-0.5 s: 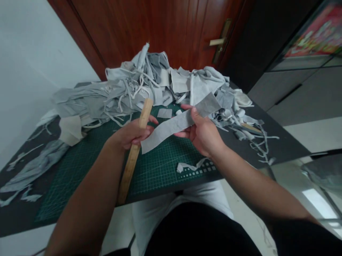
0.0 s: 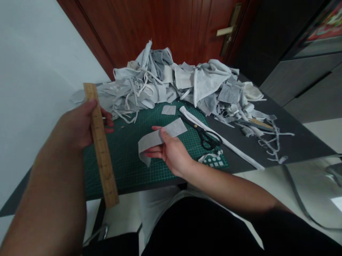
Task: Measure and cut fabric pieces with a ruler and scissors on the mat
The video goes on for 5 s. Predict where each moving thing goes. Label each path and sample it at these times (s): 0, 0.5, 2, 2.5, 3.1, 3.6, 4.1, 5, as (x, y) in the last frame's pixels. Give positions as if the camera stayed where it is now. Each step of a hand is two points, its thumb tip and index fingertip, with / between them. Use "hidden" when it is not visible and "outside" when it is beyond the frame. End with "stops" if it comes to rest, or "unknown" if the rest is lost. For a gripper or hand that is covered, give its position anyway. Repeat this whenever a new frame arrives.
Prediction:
wooden ruler: (141, 156) (146, 166) (168, 160) (167, 160) (164, 162) (163, 161) (162, 158) (162, 157)
long grey fabric strip: (159, 137) (154, 144) (151, 140) (151, 138) (149, 139) stops
grey fabric square: (169, 110) (169, 110) (169, 110) (169, 110) (169, 110) (168, 111) (163, 91) hidden
right hand: (163, 128)/(154, 127) (168, 158)/(167, 156) (171, 151)/(167, 138) (174, 149)/(170, 137) (175, 149)/(170, 138) (161, 109)/(159, 104) (161, 78)/(160, 78) unknown

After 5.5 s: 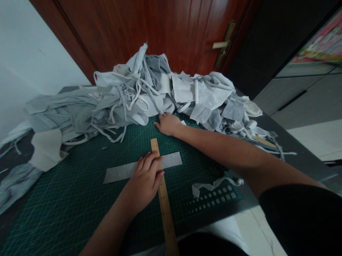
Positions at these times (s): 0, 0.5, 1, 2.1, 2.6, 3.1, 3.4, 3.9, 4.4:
wooden ruler: (163, 196) (163, 197) (163, 198) (169, 200) stops
tiny marking chalk piece: hidden hidden hidden hidden hidden (175, 116) (181, 154) (168, 166) (169, 166)
left hand: (160, 171)/(164, 160) (161, 171)/(164, 160) (161, 172)/(164, 160) (157, 170)/(161, 169) (157, 171)/(160, 173) (156, 173)/(158, 175) unknown
right hand: (154, 123)/(158, 116) (174, 121)/(170, 117) (177, 119)/(173, 120) (177, 116)/(174, 116) (177, 119)/(175, 119) (176, 118)/(173, 118) (182, 156)/(182, 157) (171, 168)/(170, 168) (172, 170)/(166, 167)

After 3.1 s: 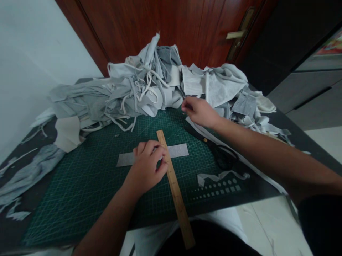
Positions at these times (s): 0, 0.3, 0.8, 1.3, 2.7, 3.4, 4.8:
tiny marking chalk piece: (183, 108) (188, 143) (176, 153) (176, 154) (177, 157) (179, 158) hidden
right hand: (185, 110)/(182, 110) (189, 145)/(189, 146) (179, 155)/(177, 155) (179, 157)/(173, 154) (179, 162)/(174, 160) (180, 161)/(176, 162) (183, 149)/(184, 140)

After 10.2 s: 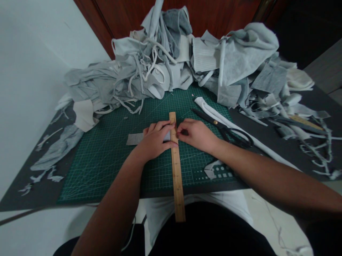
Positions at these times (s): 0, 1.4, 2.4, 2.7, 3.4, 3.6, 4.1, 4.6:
black scissors: (223, 129) (223, 129) (223, 129) (223, 129) (223, 129) (225, 129) (244, 134) (217, 205)
tiny marking chalk piece: (177, 134) (177, 135) (182, 123) (180, 108) (175, 111) stops
left hand: (175, 143)/(174, 126) (175, 143)/(174, 126) (175, 143)/(174, 127) (174, 142)/(176, 127) (172, 142)/(173, 128) (171, 141)/(173, 129) (172, 141)/(174, 129) (168, 139)/(169, 128)
right hand: (179, 135)/(179, 136) (179, 135)/(178, 136) (183, 124)/(183, 125) (182, 106)/(183, 108) (253, 144)/(249, 135) (241, 143)/(240, 139) (238, 140)/(239, 142) (232, 218)/(218, 231)

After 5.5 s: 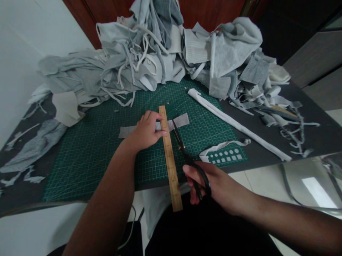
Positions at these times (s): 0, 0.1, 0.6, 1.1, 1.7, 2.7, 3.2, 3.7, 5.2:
long grey fabric strip: (155, 127) (155, 127) (155, 127) (146, 130) (145, 130) (142, 126) stops
black scissors: (188, 160) (187, 159) (185, 159) (184, 155) (184, 148) (229, 158) (232, 133) (229, 129) (233, 128)
left hand: (163, 133)/(162, 121) (163, 133)/(162, 121) (163, 133)/(162, 121) (163, 133)/(162, 121) (164, 133)/(162, 122) (165, 131)/(164, 121) (155, 125)/(157, 129) (150, 123)/(151, 129) (170, 134)/(165, 138)
right hand: (181, 165)/(191, 182) (179, 166)/(189, 181) (174, 165)/(188, 179) (174, 160)/(188, 174) (172, 155)/(186, 165) (222, 170)/(232, 173) (241, 149)/(239, 145) (233, 136)/(234, 133) (170, 136)/(168, 135)

